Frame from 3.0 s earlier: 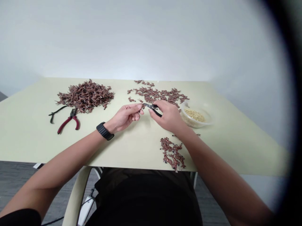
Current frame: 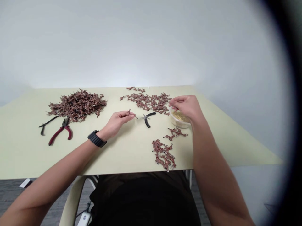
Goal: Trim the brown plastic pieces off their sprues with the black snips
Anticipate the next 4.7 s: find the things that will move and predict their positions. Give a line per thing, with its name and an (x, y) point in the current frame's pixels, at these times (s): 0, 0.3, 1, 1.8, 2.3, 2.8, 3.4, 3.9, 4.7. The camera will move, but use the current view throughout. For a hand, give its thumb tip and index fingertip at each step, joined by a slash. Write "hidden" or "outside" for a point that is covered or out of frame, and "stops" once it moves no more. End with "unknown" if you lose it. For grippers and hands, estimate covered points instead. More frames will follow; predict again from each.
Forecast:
small brown plastic piece: (132, 114) (133, 115) (136, 122) (133, 114) (135, 115) (135, 116) (136, 118) stops
left hand: (134, 116)/(133, 118) (138, 117)/(137, 118) (140, 124)/(138, 127) (137, 115)/(138, 119) (137, 118)/(137, 120) (137, 120)/(137, 121) (138, 121)/(139, 123) (139, 120)/(138, 120) (137, 120)/(137, 121)
right hand: (168, 102)/(170, 104) (143, 116)/(145, 119) (139, 121)/(140, 123) (140, 115)/(141, 116) (137, 115)/(138, 117) (137, 116)/(138, 117) (136, 116)/(140, 114) (137, 116)/(140, 114) (175, 112)/(176, 111)

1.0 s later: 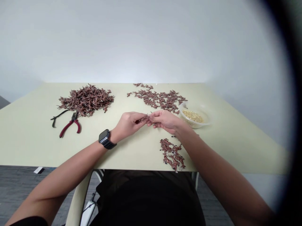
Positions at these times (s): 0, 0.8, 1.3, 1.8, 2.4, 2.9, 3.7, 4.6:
small brown plastic piece: (145, 119) (142, 110) (144, 111) (144, 112) (145, 114) (143, 116) (143, 115) (149, 116)
left hand: (149, 121)/(146, 124) (146, 111)/(146, 115) (146, 115)/(145, 117) (145, 116)/(145, 117) (147, 117)/(148, 120) (147, 117)/(146, 117) (146, 117)/(145, 118) (152, 118)/(154, 120)
right hand: (147, 118)/(148, 120) (149, 111)/(150, 113) (146, 112)/(147, 114) (146, 112)/(146, 114) (145, 113)/(148, 111) (146, 112)/(149, 111) (185, 110)/(186, 109) (150, 121)/(153, 120)

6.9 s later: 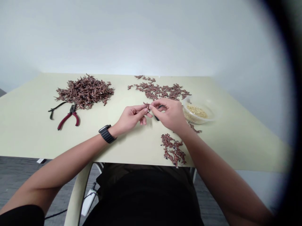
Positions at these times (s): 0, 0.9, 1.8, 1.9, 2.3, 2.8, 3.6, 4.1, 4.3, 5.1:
left hand: (150, 110)/(154, 110) (148, 113)/(150, 113) (147, 112)/(149, 112) (148, 112)/(148, 116) (148, 111)/(149, 116) (150, 113)/(149, 109) (149, 116)/(145, 110) (151, 114)/(146, 113) (151, 113)/(148, 113) (148, 115)/(144, 111)
right hand: (152, 107)/(151, 109) (149, 108)/(150, 110) (147, 108)/(148, 111) (147, 108)/(149, 111) (150, 108)/(150, 111) (153, 109)/(150, 112) (150, 109)/(150, 113) (149, 110)/(150, 111) (151, 111)/(150, 113) (145, 109)/(150, 114)

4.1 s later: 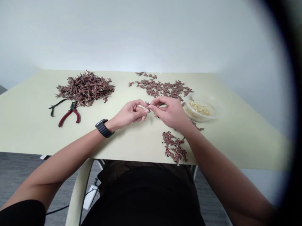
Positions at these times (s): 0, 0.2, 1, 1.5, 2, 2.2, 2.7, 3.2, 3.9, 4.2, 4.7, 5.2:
right hand: (150, 107)/(151, 108) (152, 107)/(151, 110) (146, 105)/(151, 110) (150, 106)/(151, 109) (150, 108)/(152, 111) (148, 107)/(151, 111) (152, 109)/(152, 112) (150, 107)/(152, 111) (150, 107)/(153, 113) (151, 107)/(152, 111) (151, 108)/(153, 113) (158, 101)/(163, 107)

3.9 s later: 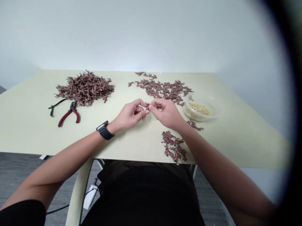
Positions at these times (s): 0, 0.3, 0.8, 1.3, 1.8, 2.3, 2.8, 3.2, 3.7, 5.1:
black-handled snips: hidden hidden hidden (157, 109) (161, 99) (149, 103) (149, 104) (156, 101) (150, 105) (154, 105)
small brown plastic piece: (147, 106) (147, 105) (147, 106) (146, 104) (139, 105) (142, 103) (142, 104) (139, 99) (140, 100) (141, 101)
left hand: (151, 112)/(148, 109) (151, 110)/(148, 110) (151, 112)/(148, 109) (149, 109)/(146, 105) (145, 105)/(141, 106) (148, 106)/(144, 115) (150, 107)/(142, 116) (144, 103)/(143, 100) (143, 105)/(143, 101) (144, 102)/(144, 107)
right hand: (150, 107)/(153, 113) (150, 107)/(152, 111) (151, 108)/(152, 113) (158, 100)/(162, 107) (167, 97)/(167, 102) (153, 104)/(153, 99) (147, 112)/(150, 103) (153, 102)/(155, 106) (150, 106)/(156, 113) (153, 109)/(153, 105)

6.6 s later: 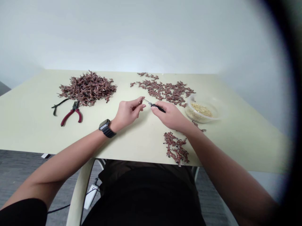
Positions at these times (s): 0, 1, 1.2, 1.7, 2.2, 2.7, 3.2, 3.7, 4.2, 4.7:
left hand: (145, 106)/(146, 101) (146, 104)/(144, 98) (146, 101)/(147, 102) (143, 103)/(147, 107) (143, 105)/(147, 109) (143, 105)/(147, 109) (143, 105)/(148, 110) (144, 106)/(148, 110) (146, 106)/(147, 110) (146, 106)/(146, 101)
right hand: (152, 108)/(159, 114) (153, 105)/(155, 112) (155, 107)/(157, 108) (157, 112)/(157, 109) (157, 113)/(157, 109) (158, 114)/(157, 110) (158, 114)/(158, 111) (158, 115)/(158, 111) (157, 113)/(158, 112) (152, 108)/(156, 114)

